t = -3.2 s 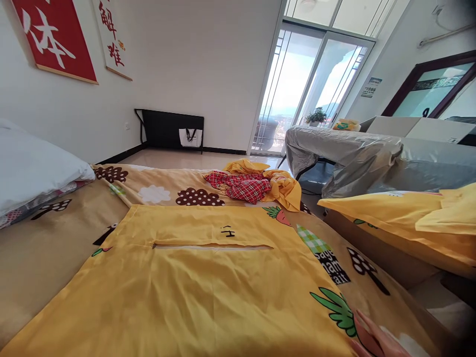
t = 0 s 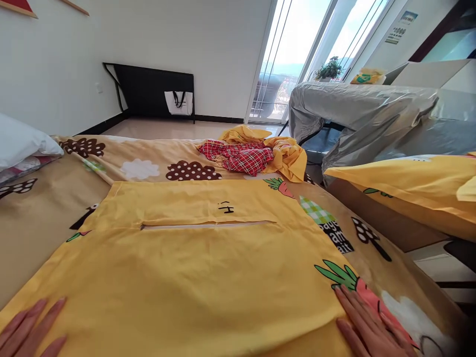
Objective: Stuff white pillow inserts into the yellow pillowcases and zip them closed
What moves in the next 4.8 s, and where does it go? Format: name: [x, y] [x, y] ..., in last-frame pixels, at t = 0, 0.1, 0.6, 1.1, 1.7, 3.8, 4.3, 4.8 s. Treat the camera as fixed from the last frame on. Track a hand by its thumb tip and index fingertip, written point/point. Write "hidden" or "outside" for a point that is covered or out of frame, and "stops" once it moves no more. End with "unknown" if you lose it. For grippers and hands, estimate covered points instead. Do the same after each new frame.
yellow pillowcase with carrot print: [197, 273] [198, 274] [198, 274] [198, 271] [197, 252] [193, 252] [199, 266] [201, 247]
right hand: [337, 321]/[334, 287] [333, 311]/[325, 279] [244, 258]/[239, 233] [276, 237]/[277, 220] [234, 195]/[234, 188] [298, 249]/[289, 232] [278, 243]/[266, 241] [207, 255]/[198, 243]

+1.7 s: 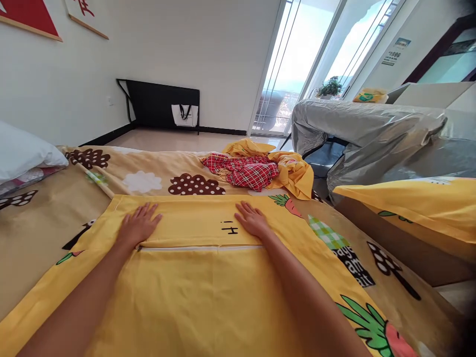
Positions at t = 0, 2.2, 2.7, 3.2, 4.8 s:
yellow pillowcase with carrot print: [197, 278] [193, 278] [200, 307] [202, 276] [217, 275]
right hand: [239, 213]/[239, 204] [311, 280]/[300, 258] [290, 276]/[275, 271] [209, 288]/[199, 272] [205, 312]/[207, 318]

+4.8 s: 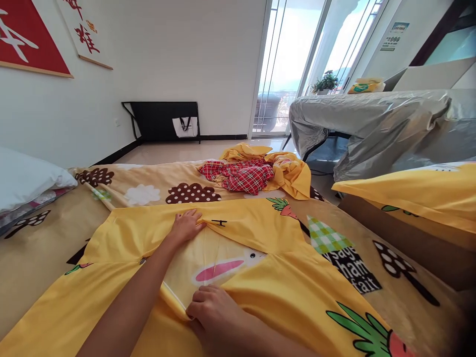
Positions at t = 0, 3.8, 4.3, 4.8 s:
yellow pillowcase with carrot print: [208, 283] outside stops

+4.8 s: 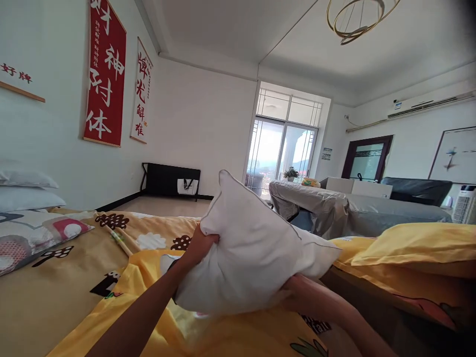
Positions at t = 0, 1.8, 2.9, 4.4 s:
white pillow insert with dark band: [249, 253] [247, 250] [252, 256] [276, 216]
left hand: [216, 237]/[216, 229] [175, 274]/[177, 261] [187, 246]/[190, 244] [239, 212]/[245, 217]
right hand: [284, 295]/[278, 292] [226, 241]/[211, 229] [188, 284]/[192, 253] [247, 216]/[269, 200]

